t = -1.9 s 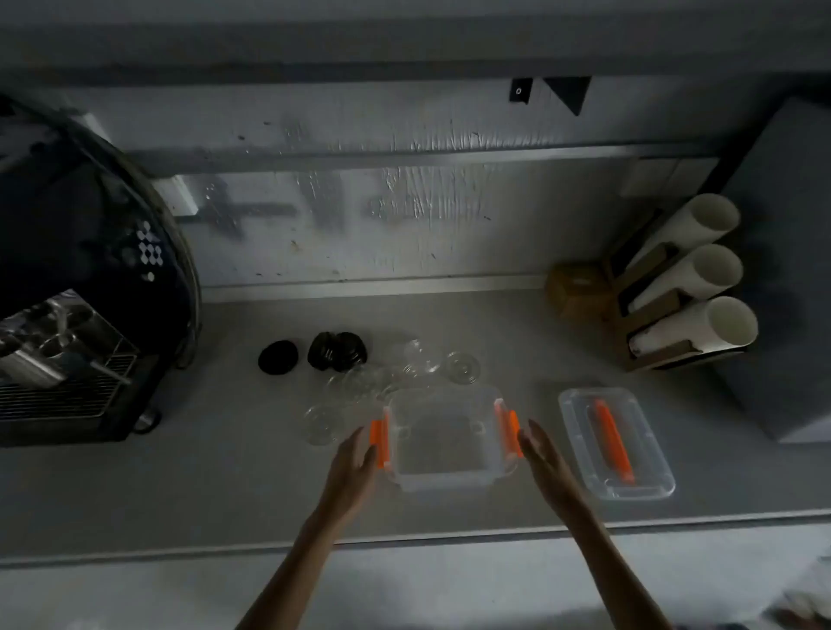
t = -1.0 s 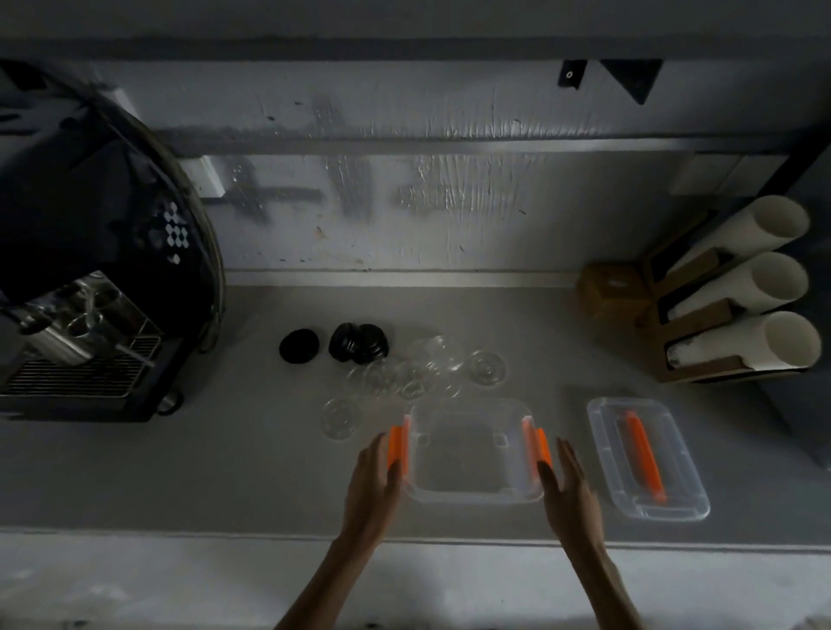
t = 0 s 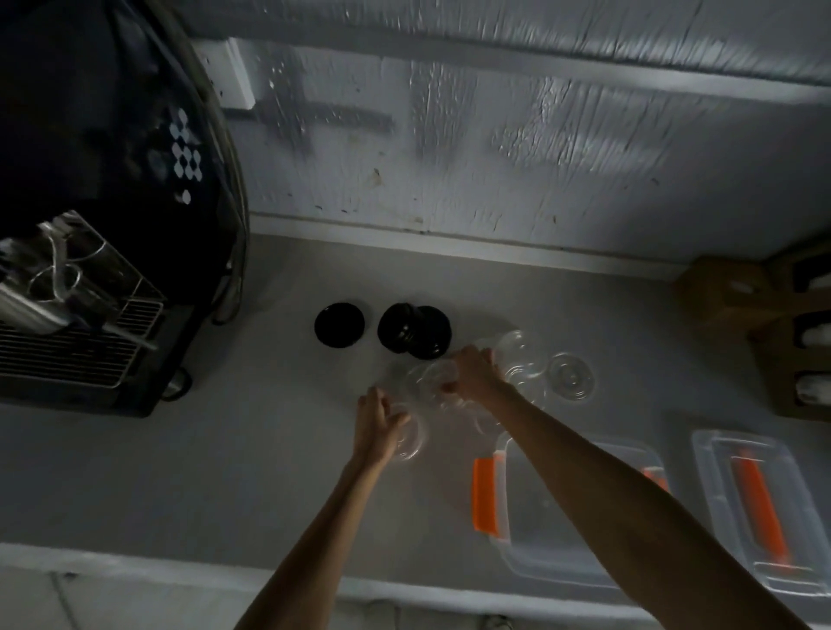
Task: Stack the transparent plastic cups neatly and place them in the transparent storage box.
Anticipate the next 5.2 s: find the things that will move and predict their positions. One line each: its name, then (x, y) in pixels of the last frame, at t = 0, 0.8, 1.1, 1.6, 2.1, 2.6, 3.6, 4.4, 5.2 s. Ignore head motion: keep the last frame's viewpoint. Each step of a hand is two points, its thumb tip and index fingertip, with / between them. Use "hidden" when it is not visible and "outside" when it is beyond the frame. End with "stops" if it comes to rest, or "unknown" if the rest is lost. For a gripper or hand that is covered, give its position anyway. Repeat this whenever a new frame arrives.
stack of transparent plastic cups: (418, 405) (488, 395) (488, 388) (483, 402) (492, 410) (479, 402) (390, 523) (389, 539) (394, 531)
left hand: (408, 419)/(390, 408) (497, 401)/(463, 361) (507, 398)/(451, 361) (495, 391)/(470, 382) (507, 398)/(479, 391) (485, 392)/(463, 372) (392, 545)/(381, 500) (390, 548)/(373, 505) (402, 558)/(366, 503)
right hand: (437, 389)/(451, 359) (513, 399)/(519, 380) (488, 394)/(514, 376) (487, 398)/(496, 383) (495, 405)/(517, 396) (479, 403)/(488, 385) (405, 540)/(399, 508) (392, 561)/(404, 519) (399, 561)/(413, 521)

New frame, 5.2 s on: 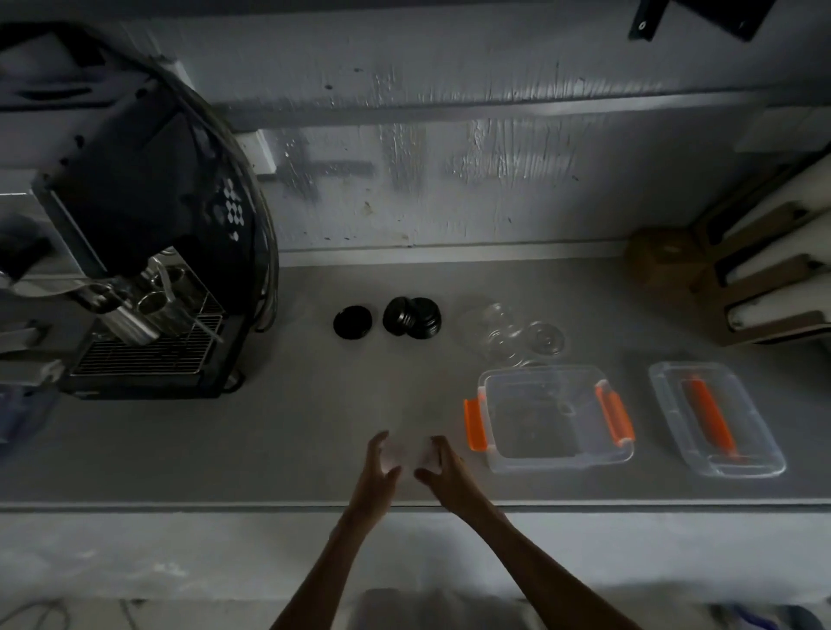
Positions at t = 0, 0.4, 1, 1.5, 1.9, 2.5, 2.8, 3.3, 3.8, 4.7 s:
stack of transparent plastic cups: (409, 455) (498, 420) (578, 405) (511, 433) stops
left hand: (414, 459)/(385, 435) (486, 411)/(486, 407) (557, 459)/(484, 387) (556, 466)/(485, 386) (560, 465)/(488, 384) (557, 460)/(486, 386) (489, 362)/(467, 363) (500, 348)/(479, 362) (491, 347)/(491, 355) (500, 312)/(492, 326)
right hand: (414, 473)/(423, 446) (511, 428)/(516, 420) (592, 414)/(594, 401) (523, 435)/(525, 424) (514, 432)/(541, 411) (516, 423)/(544, 407) (568, 351)/(568, 360) (537, 365)/(552, 351) (563, 337)/(569, 332) (561, 348)/(574, 356)

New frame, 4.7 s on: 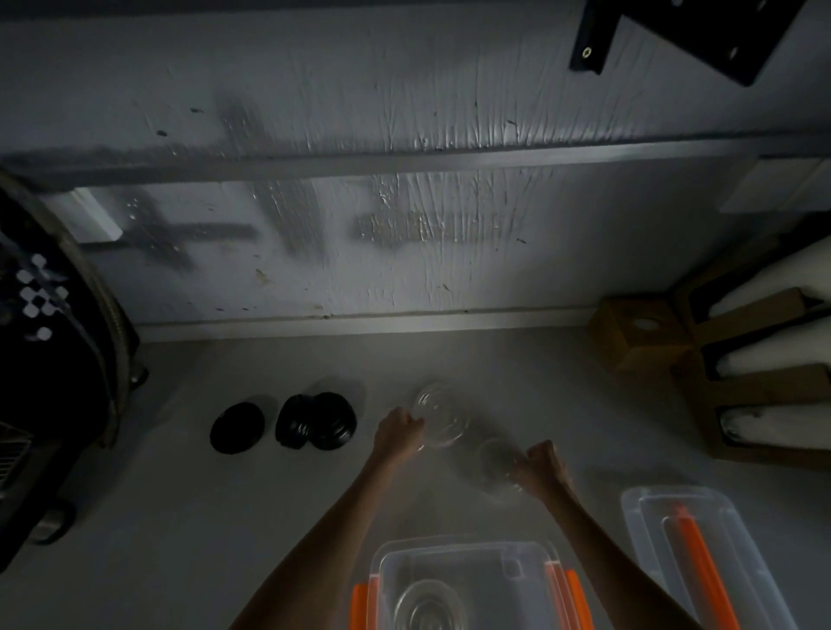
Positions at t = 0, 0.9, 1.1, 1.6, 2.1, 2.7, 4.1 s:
stack of transparent plastic cups: (457, 431) (427, 438) (428, 431) (433, 434) (351, 548) outside outside
left hand: (423, 422)/(415, 437) (411, 428)/(406, 421) (415, 421)/(405, 416) (407, 418)/(401, 389) (333, 495)/(352, 480) (170, 622)/(177, 558) outside
right hand: (507, 463)/(526, 471) (440, 432)/(440, 421) (457, 431)/(452, 417) (463, 433)/(460, 425) (377, 552)/(352, 528) outside/(198, 610) outside

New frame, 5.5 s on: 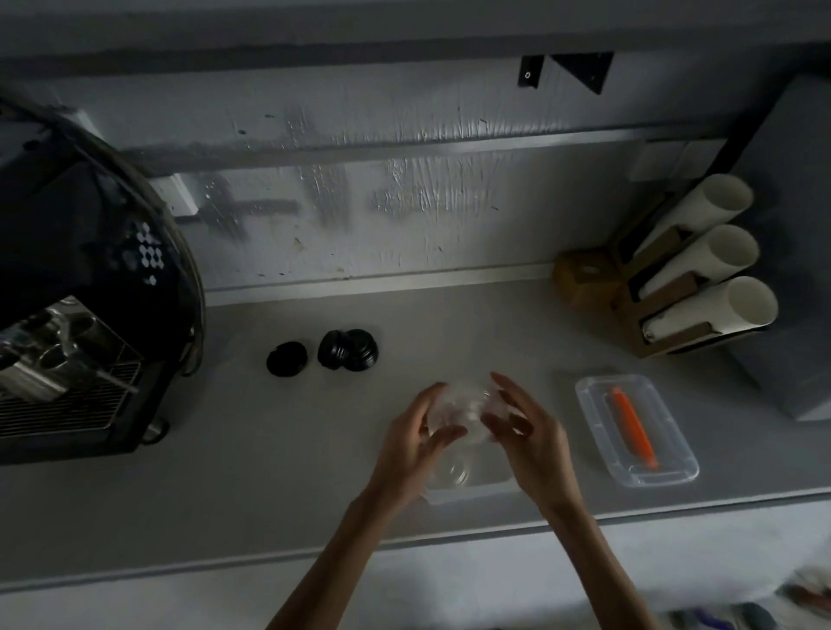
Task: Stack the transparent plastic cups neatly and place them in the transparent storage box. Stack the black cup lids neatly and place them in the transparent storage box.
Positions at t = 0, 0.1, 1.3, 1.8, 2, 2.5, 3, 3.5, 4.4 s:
stack of transparent plastic cups: (465, 414) (466, 419) (444, 458) stops
stack of black cup lids: (345, 349) (345, 349) (345, 349) (345, 349) (345, 349) (345, 349) (335, 351) (336, 356) (327, 355)
left hand: (467, 427)/(453, 389) (462, 416)/(437, 386) (423, 448)/(406, 420) (431, 445)/(406, 419) (430, 436)/(405, 420) (339, 420)/(333, 396) (316, 369)/(304, 331) (317, 340)/(314, 333) (289, 344)/(303, 340)
right hand: (483, 419)/(489, 379) (485, 421)/(488, 389) (430, 454)/(474, 435) (432, 455)/(471, 432) (445, 452)/(476, 430) (417, 375)/(416, 388) (325, 341)/(360, 328) (332, 359)/(351, 345) (334, 347)/(348, 341)

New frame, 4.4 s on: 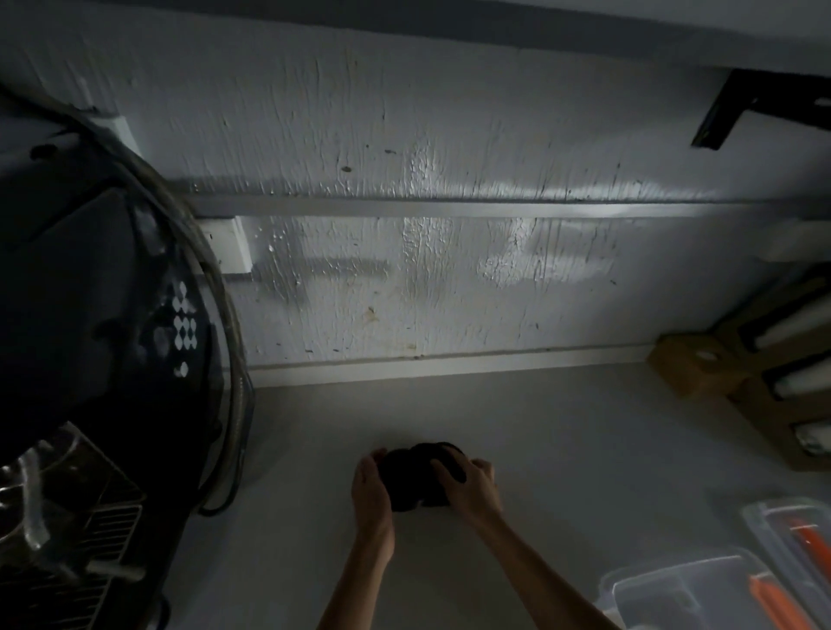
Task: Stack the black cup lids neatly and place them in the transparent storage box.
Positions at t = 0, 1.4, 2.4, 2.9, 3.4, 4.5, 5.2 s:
stack of black cup lids: (418, 475) (434, 522) outside outside outside outside outside
left hand: (371, 461)/(384, 453) (426, 488)/(424, 491) outside outside outside outside outside
right hand: (433, 464)/(442, 452) (439, 508)/(440, 518) outside outside outside outside outside

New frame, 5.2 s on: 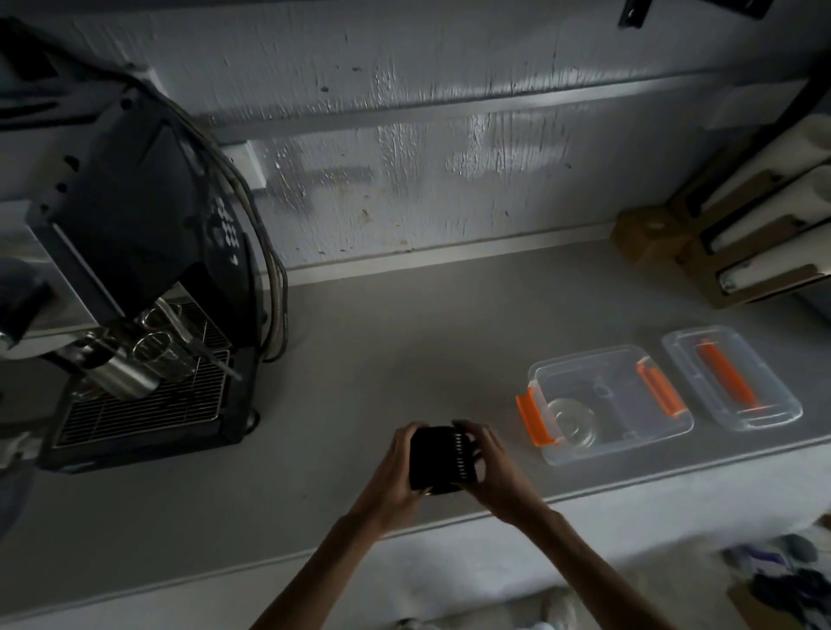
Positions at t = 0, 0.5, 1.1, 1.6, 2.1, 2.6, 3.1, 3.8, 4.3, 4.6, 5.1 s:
stack of black cup lids: (441, 459) (655, 382) (688, 388) (659, 369) (636, 373) (627, 379) (624, 390) (616, 404) (611, 404) (610, 406) (602, 406)
left hand: (439, 477)/(423, 425) (652, 401)/(632, 341) (711, 412)/(667, 364) (664, 373)/(667, 383) (640, 372)/(597, 377) (643, 381)/(613, 372) (593, 399)/(611, 390) (588, 422)/(585, 399) (583, 423)/(576, 400) (590, 436)/(577, 401) (606, 420)/(570, 391)
right hand: (454, 474)/(456, 426) (664, 412)/(666, 335) (699, 406)/(681, 355) (672, 366)/(649, 357) (641, 392)/(646, 313) (632, 416)/(609, 339) (634, 419)/(615, 372) (626, 423)/(609, 384) (620, 430)/(599, 383) (618, 430)/(599, 384) (601, 425)/(608, 380)

